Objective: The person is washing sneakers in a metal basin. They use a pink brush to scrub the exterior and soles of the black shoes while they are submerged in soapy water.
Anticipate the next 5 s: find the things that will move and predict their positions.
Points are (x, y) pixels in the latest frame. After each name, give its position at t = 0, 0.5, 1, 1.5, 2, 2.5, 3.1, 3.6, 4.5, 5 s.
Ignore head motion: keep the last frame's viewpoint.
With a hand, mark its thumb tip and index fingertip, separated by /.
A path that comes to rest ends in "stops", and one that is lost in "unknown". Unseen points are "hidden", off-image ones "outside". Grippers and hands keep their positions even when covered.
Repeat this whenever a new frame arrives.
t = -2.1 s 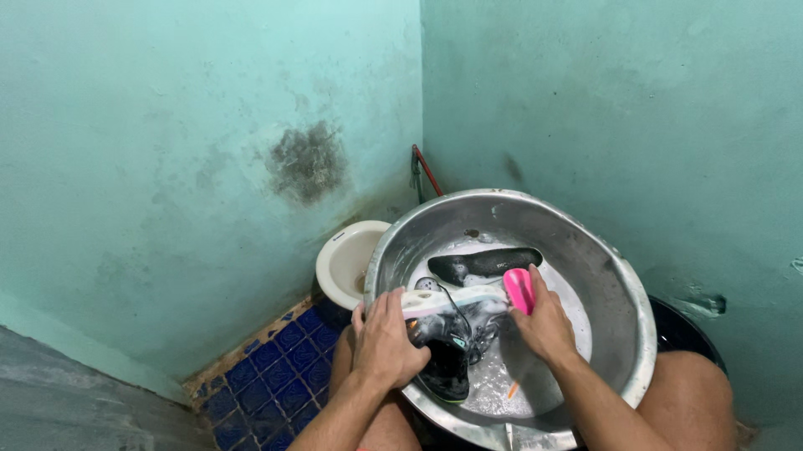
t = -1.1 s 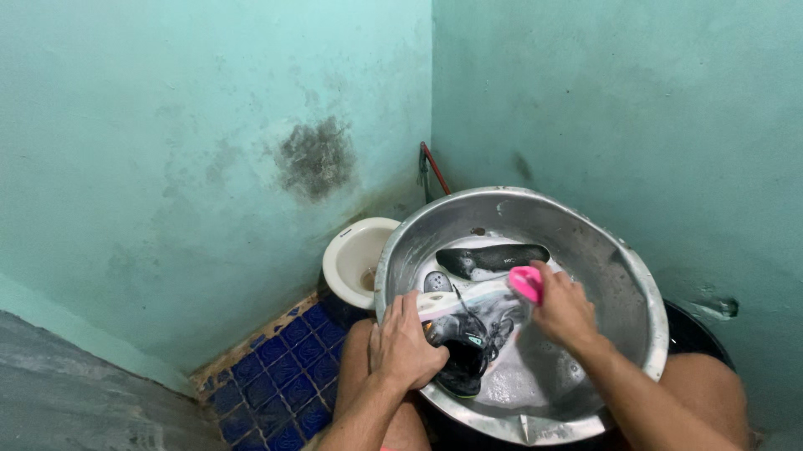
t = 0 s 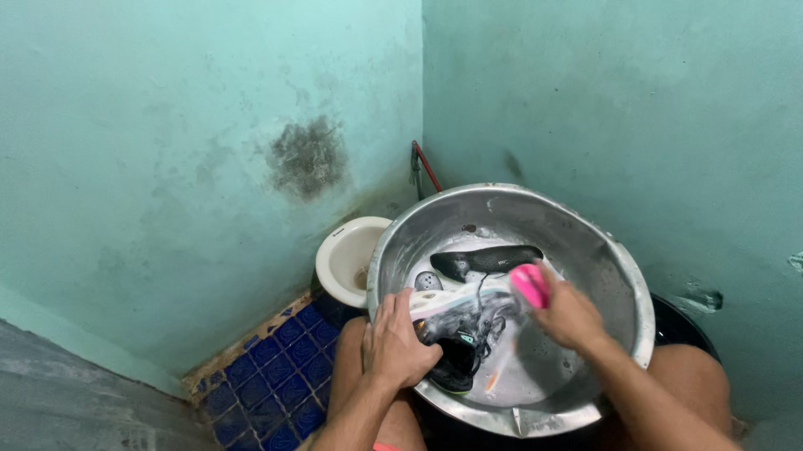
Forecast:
pink scrub brush: (529, 286) (490, 286) (490, 291) (465, 306) (486, 285) (497, 280) (520, 275) (523, 279) (516, 280) (516, 277)
black sneaker with white sole: (457, 328) (453, 331) (452, 330) (447, 336) (454, 331) (457, 329) (459, 328) (456, 326) (454, 321) (453, 310)
left hand: (434, 349)/(406, 287) (435, 349)/(409, 289) (431, 350)/(407, 287) (433, 352)/(407, 289) (432, 353)/(406, 288) (435, 352)/(409, 288) (435, 353)/(403, 283) (431, 349)/(405, 287) (432, 349)/(403, 288) (431, 326)/(404, 276)
right hand: (525, 310)/(539, 256) (491, 315)/(501, 259) (493, 320)/(487, 263) (472, 334)/(456, 277) (495, 305)/(480, 266) (508, 300)/(501, 261) (513, 284)/(520, 282) (505, 279)/(521, 289) (495, 278)/(511, 292) (498, 272)/(513, 286)

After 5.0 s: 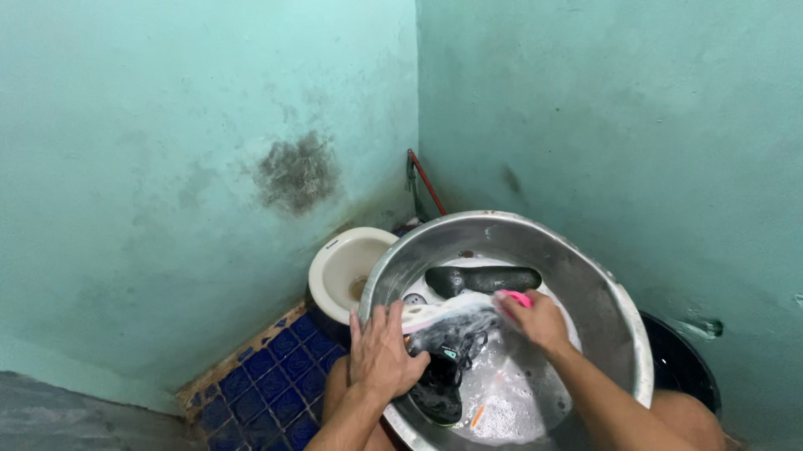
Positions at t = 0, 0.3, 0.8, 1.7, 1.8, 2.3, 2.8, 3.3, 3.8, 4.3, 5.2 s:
pink scrub brush: (514, 299) (479, 294) (519, 300) (489, 294) (514, 296) (510, 302) (501, 304) (465, 314) (465, 312) (477, 312) (458, 298)
black sneaker with white sole: (448, 341) (441, 344) (449, 343) (440, 339) (448, 336) (444, 339) (443, 339) (431, 342) stops
left hand: (425, 358)/(398, 303) (426, 364)/(402, 304) (421, 375)/(394, 308) (429, 364)/(395, 293) (431, 370)/(396, 289) (427, 368)/(396, 299) (426, 367)/(393, 292) (427, 365)/(397, 299) (424, 362)/(392, 301) (425, 365)/(395, 303) (421, 368)/(392, 307)
right hand: (496, 295)/(512, 308) (468, 299)/(488, 290) (514, 311)/(522, 295) (479, 309)/(506, 268) (498, 302)/(528, 274) (495, 305)/(527, 274) (493, 318)/(518, 281) (459, 335)/(473, 281) (456, 332)/(468, 280) (469, 335)/(468, 277) (467, 311)/(440, 280)

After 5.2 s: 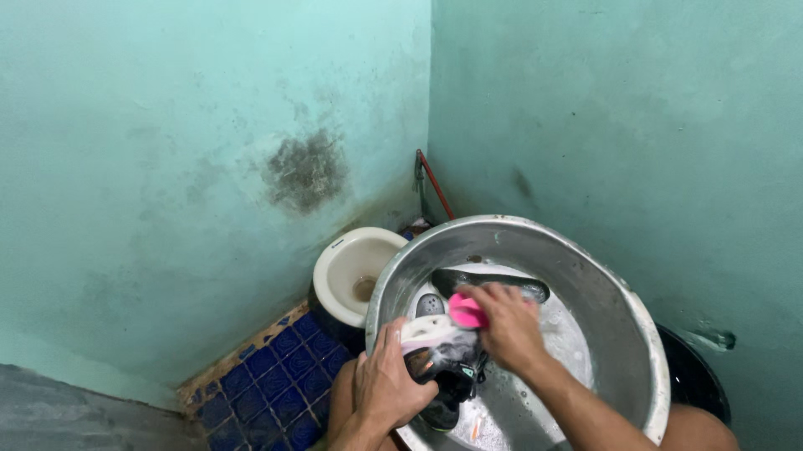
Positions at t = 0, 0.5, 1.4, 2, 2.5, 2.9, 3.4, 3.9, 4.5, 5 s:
pink scrub brush: (468, 311) (474, 314) (429, 324) (411, 338) (426, 335) (477, 313) (492, 317) (440, 324) (404, 344) (417, 329)
black sneaker with white sole: (445, 356) (445, 353) (441, 367) (438, 378) (440, 373) (450, 357) (455, 361) (453, 369) (448, 386) (449, 375)
left hand: (430, 383)/(401, 318) (432, 379)/(405, 315) (436, 382)/(405, 315) (439, 384)/(417, 328) (436, 385)/(409, 316) (433, 386)/(408, 318) (437, 391)/(413, 320) (436, 388)/(410, 324) (439, 389)/(423, 347) (442, 388)/(417, 341)
right hand: (477, 325)/(450, 292) (488, 329)/(460, 293) (437, 321)/(428, 303) (422, 335)/(414, 317) (430, 334)/(429, 319) (480, 315)/(478, 297) (489, 316)/(487, 297) (448, 326)/(440, 308) (408, 334)/(411, 322) (424, 319)/(425, 313)

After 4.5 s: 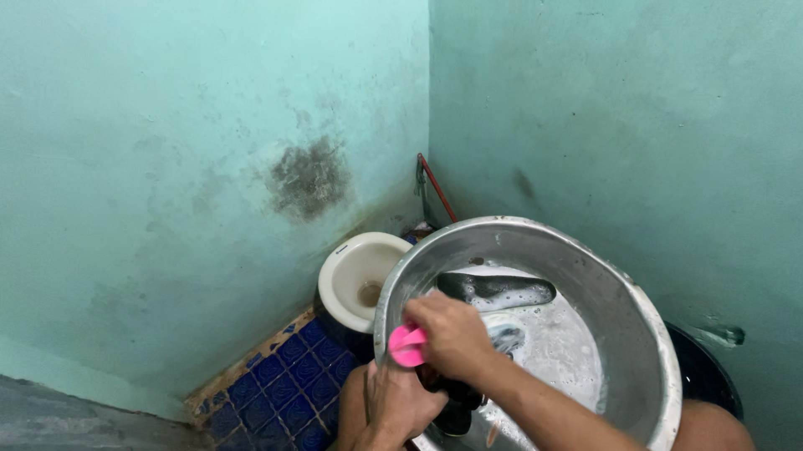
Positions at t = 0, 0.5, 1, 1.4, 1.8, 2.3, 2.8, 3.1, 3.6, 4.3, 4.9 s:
pink scrub brush: (408, 346) (421, 331) (499, 313) (430, 335) (510, 312) (518, 315) (452, 335) (484, 316) (508, 314) (511, 310) (525, 312)
black sneaker with white sole: (453, 387) (454, 376) (456, 362) (454, 378) (458, 360) (459, 359) (451, 378) (461, 367) stops
left hand: (444, 391)/(427, 348) (447, 390)/(421, 342) (437, 391)/(412, 319) stops
right hand: (412, 335)/(414, 323) (427, 321)/(428, 314) (503, 308)/(503, 297) (436, 328)/(435, 319) (518, 308)/(523, 303) (502, 313)/(520, 322) (431, 340)/(456, 337) (461, 321)/(491, 322) (475, 313)/(504, 320) (486, 311)/(508, 314) (502, 309)/(525, 321)

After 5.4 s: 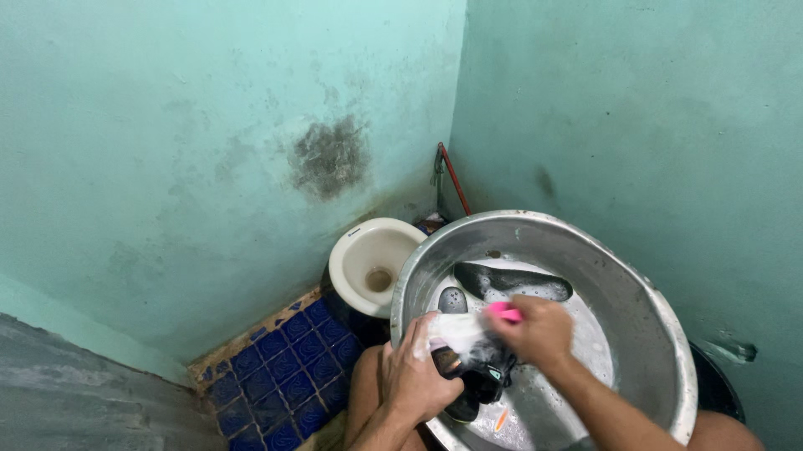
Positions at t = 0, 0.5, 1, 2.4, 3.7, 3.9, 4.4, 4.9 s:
pink scrub brush: (503, 313) (450, 334) (418, 370) (496, 315) (430, 327) (527, 311) (464, 315) (435, 321)
black sneaker with white sole: (472, 356) (468, 385) (494, 342) (470, 357) (468, 390) (473, 351) (466, 364) (464, 390)
left hand: (455, 381)/(431, 311) (455, 377)/(434, 315) (461, 359)/(432, 302) (455, 380)/(435, 311) (461, 379)/(443, 337) (454, 379)/(430, 310) (456, 381)/(434, 314) (457, 383)/(436, 327)
right hand: (482, 308)/(503, 312) (432, 339)/(458, 338) (406, 370)/(434, 371) (479, 309)/(497, 317) (411, 331)/(437, 335) (502, 309)/(519, 317) (444, 320)/(467, 320) (415, 321)/(438, 329)

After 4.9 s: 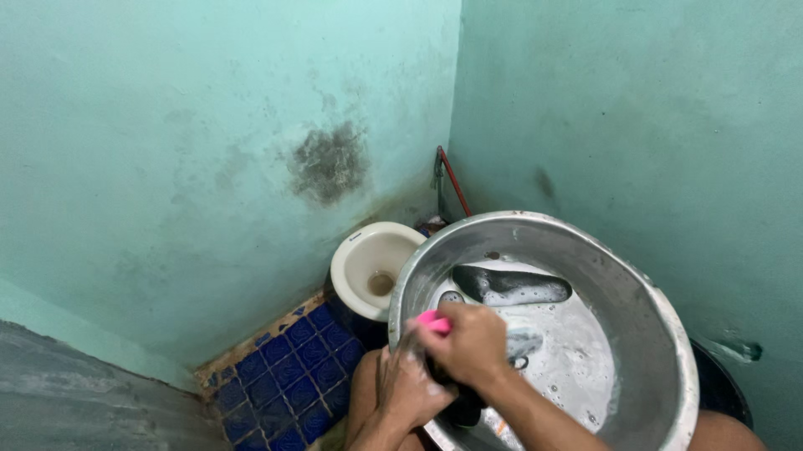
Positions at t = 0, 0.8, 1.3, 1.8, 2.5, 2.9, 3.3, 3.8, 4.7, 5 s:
pink scrub brush: (433, 323) (424, 336) (431, 331) (479, 318) (508, 312) (496, 318) (438, 307) (531, 311) (428, 317) (514, 299)
black sneaker with white sole: (462, 392) (463, 397) (462, 397) (465, 366) (473, 356) (471, 357) (468, 384) (480, 349) (463, 379) (464, 341)
left hand: (456, 385)/(434, 330) (454, 387)/(441, 338) (455, 391)/(440, 329) (453, 395)/(438, 327) (456, 384)/(434, 316) (457, 375)/(439, 307) (460, 372)/(457, 312) (458, 369)/(444, 301) (450, 363)/(431, 308) (443, 366)/(424, 304)
right hand: (412, 324)/(435, 332) (408, 340)/(429, 337) (413, 337)/(435, 337) (459, 316)/(482, 323) (486, 310)/(506, 321) (475, 319)/(495, 319) (418, 308)/(439, 308) (512, 308)/(539, 320) (415, 328)/(443, 322) (494, 297)/(512, 304)

